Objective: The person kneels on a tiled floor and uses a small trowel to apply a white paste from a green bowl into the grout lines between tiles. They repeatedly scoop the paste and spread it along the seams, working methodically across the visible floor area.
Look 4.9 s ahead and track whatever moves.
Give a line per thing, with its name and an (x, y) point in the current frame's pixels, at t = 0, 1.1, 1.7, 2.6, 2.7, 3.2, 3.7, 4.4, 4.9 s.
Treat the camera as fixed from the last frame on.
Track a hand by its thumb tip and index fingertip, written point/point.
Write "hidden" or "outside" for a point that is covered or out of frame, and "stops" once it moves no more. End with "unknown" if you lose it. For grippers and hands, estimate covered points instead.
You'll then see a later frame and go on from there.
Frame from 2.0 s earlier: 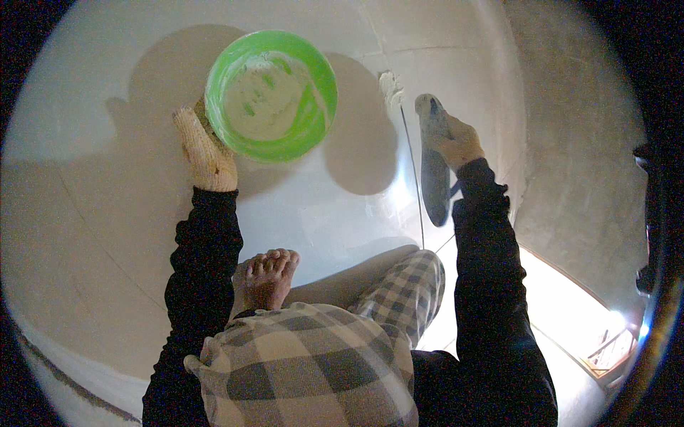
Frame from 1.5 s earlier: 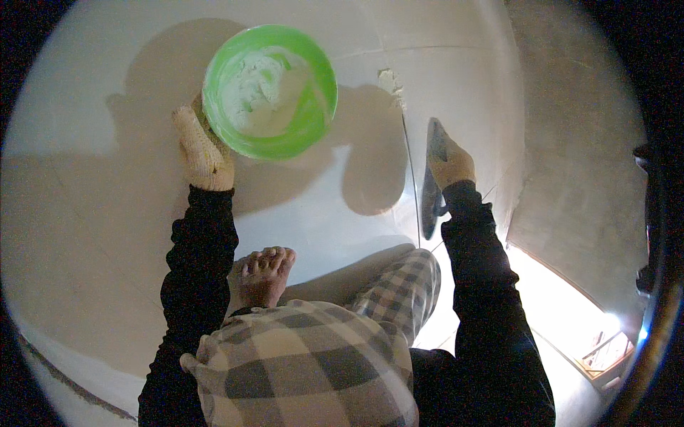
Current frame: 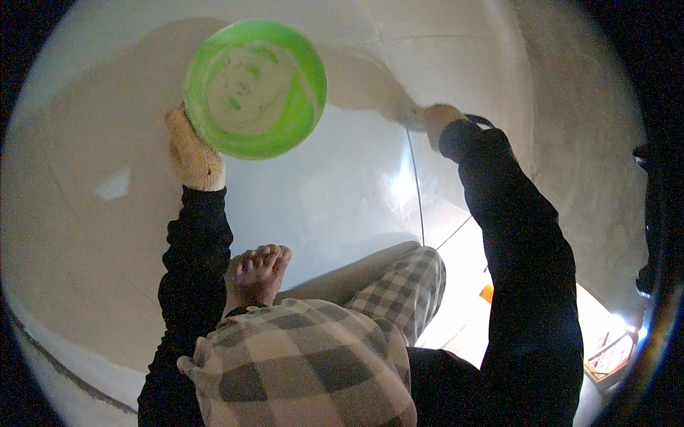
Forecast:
dark rubber flip-flop spreader: (449, 117) (371, 53) (444, 104) (405, 143) (410, 160) (396, 29) (405, 44) (408, 52) (450, 146)
left hand: (211, 119)/(193, 107) (210, 112)/(196, 103) (208, 108)/(195, 103) (177, 109)/(192, 95) (185, 109)/(192, 95) (196, 116)/(195, 109) (190, 119)/(194, 110) (206, 111)/(201, 103) (210, 111)/(192, 96)
right hand: (442, 131)/(415, 121) (381, 62)/(365, 48) (447, 112)/(411, 85) (398, 135)/(403, 129) (404, 157)/(406, 153) (421, 37)/(378, 24) (397, 59)/(399, 49) (409, 57)/(403, 52) (456, 150)/(422, 136)

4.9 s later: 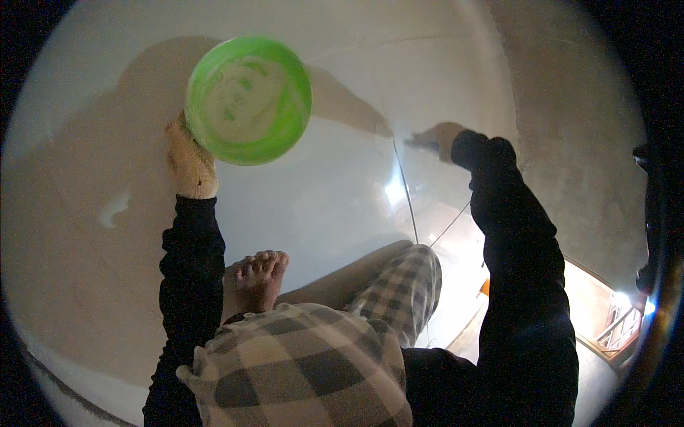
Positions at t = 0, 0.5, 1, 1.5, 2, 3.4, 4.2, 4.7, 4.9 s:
green plastic bowl: (249, 101) (258, 95) (271, 87) (268, 82) (273, 84) (269, 100) (242, 113) (240, 100) (244, 98)
dark rubber flip-flop spreader: (433, 143) (419, 180) (361, 165) (317, 131) (368, 212) (382, 223) (412, 58) (455, 148) (439, 153)
left hand: (203, 126)/(185, 112) (195, 101)/(201, 87) (240, 56)/(244, 46) (242, 65)/(246, 46) (245, 52)/(244, 44) (223, 78)/(226, 67) (205, 110)/(198, 79) (196, 98)/(197, 74) (198, 98)/(205, 75)
right hand: (440, 147)/(406, 137) (402, 177)/(392, 156) (354, 142)/(348, 125) (315, 144)/(304, 100) (365, 220)/(345, 189) (362, 205)/(368, 185) (361, 59)/(359, 53) (406, 140)/(399, 133) (388, 147)/(390, 146)

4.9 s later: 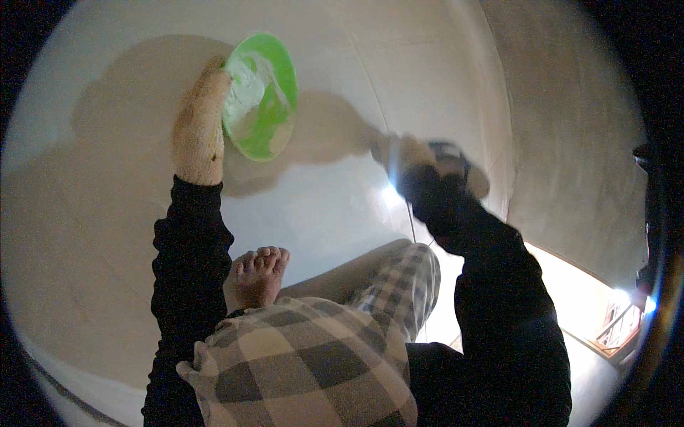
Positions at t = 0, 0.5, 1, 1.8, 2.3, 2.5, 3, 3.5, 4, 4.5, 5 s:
green plastic bowl: (259, 97) (260, 101) (256, 112) (265, 94) (272, 91) (272, 92) (232, 103) (244, 128) (258, 126) (256, 144) (259, 140)
dark rubber flip-flop spreader: (438, 160) (424, 47) (424, 195) (360, 93) (313, 110) (332, 141) (393, 209) (412, 177) (429, 170) (424, 161) (411, 181)
left hand: (214, 93)/(221, 72) (225, 94)/(218, 71) (222, 91)/(225, 74) (260, 67)/(269, 45) (278, 52)/(281, 44) (272, 60)/(277, 50) (193, 83)/(203, 73) (203, 119)/(209, 108) (223, 129)/(217, 114) (233, 157)/(212, 132) (217, 135)/(222, 125)
right hand: (390, 154)/(391, 153) (376, 48)/(369, 45) (429, 198)/(418, 188) (359, 97)/(333, 70) (313, 114)/(291, 100) (304, 135)/(277, 116) (395, 191)/(382, 168) (403, 149)/(407, 134) (425, 168)/(406, 153) (425, 166)/(409, 156) (410, 186)/(407, 160)

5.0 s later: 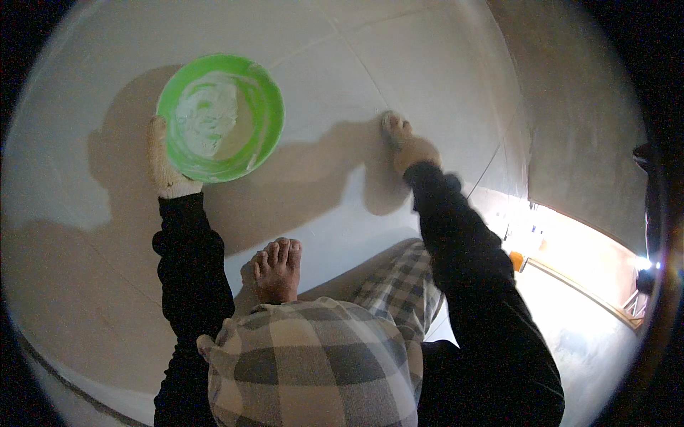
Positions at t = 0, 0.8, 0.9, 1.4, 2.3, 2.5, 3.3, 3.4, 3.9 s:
green plastic bowl: (220, 117) (222, 120) (220, 120) (221, 109) (246, 95) (254, 95) (259, 118) (258, 120) (270, 115)
dark rubber flip-flop spreader: (404, 144) (397, 91) (419, 130) (388, 97) (319, 107) (328, 147) (338, 95) (329, 99) (323, 184)
left hand: (175, 120)/(183, 111) (199, 133)/(183, 114) (195, 131)/(179, 113) (176, 111)/(185, 100) (212, 63)/(208, 53) (224, 63)/(220, 50) (264, 63)/(255, 71) (260, 56)/(250, 70) (271, 56)/(261, 70)
right hand: (404, 149)/(396, 122) (391, 96)/(377, 82) (417, 135)/(410, 128) (393, 109)/(376, 100) (305, 134)/(285, 100) (307, 167)/(279, 142) (327, 107)/(298, 84) (321, 108)/(294, 85) (292, 172)/(266, 148)

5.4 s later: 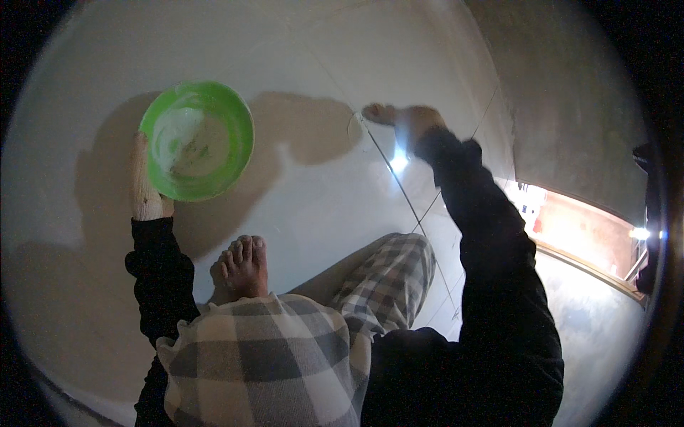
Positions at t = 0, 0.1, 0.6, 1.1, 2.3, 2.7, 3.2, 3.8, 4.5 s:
green plastic bowl: (197, 141) (196, 138) (193, 134) (215, 143) (213, 147) (210, 149) (208, 142) (213, 146) (214, 144)
dark rubber flip-flop spreader: (395, 117) (361, 86) (399, 148) (375, 138) (313, 28) (366, 96) (369, 97) (299, 27) (335, 61)
left hand: (144, 139)/(157, 129) (136, 145)/(151, 127) (142, 132)/(135, 123) (153, 125)/(173, 119) (174, 134)/(175, 126) (144, 134)/(171, 127) (145, 123)/(171, 116) (149, 133)/(176, 126) (150, 129)/(172, 121)
right hand: (409, 128)/(372, 114) (367, 89)/(344, 84) (406, 155)/(382, 144) (364, 145)/(364, 144) (327, 29)/(303, 24) (354, 101)/(349, 94) (375, 107)/(348, 87) (318, 28)/(300, 24) (331, 71)/(326, 65)

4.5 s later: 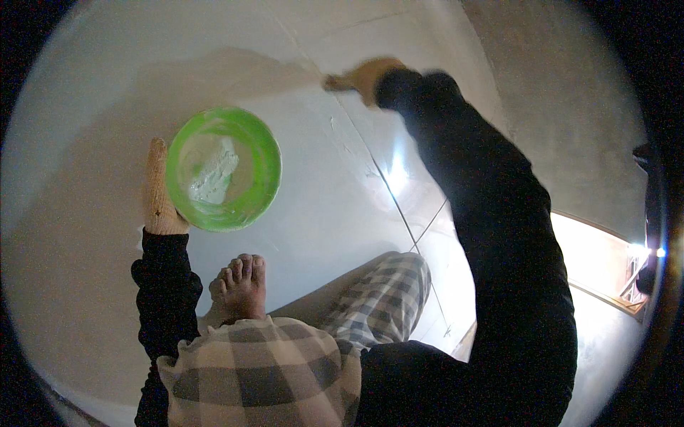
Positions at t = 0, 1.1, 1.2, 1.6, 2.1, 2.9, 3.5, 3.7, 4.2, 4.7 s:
green plastic bowl: (223, 169) (254, 168) (255, 169) (248, 154) (247, 151) (266, 145) (234, 125) (233, 121) (213, 122) (201, 118)
dark rubber flip-flop spreader: (348, 84) (255, 159) (269, 177) (366, 218) (257, 161) (332, 170) (388, 214) (399, 204) (371, 185) (373, 129)
left hand: (157, 151)/(179, 141) (227, 149)/(227, 132) (225, 151)/(225, 131) (209, 144)/(212, 124) (217, 142)/(223, 118) (240, 138)/(242, 116) (194, 136)/(197, 119) (192, 138)/(193, 127) (172, 145)/(163, 133) (165, 149)/(151, 135)
right hand: (344, 95)/(338, 88) (276, 183)/(260, 169) (282, 191)/(269, 177) (350, 205)/(341, 185) (279, 174)/(254, 163) (309, 173)/(305, 156) (384, 206)/(372, 187) (394, 188)/(393, 174) (374, 193)/(365, 170) (369, 129)/(360, 121)

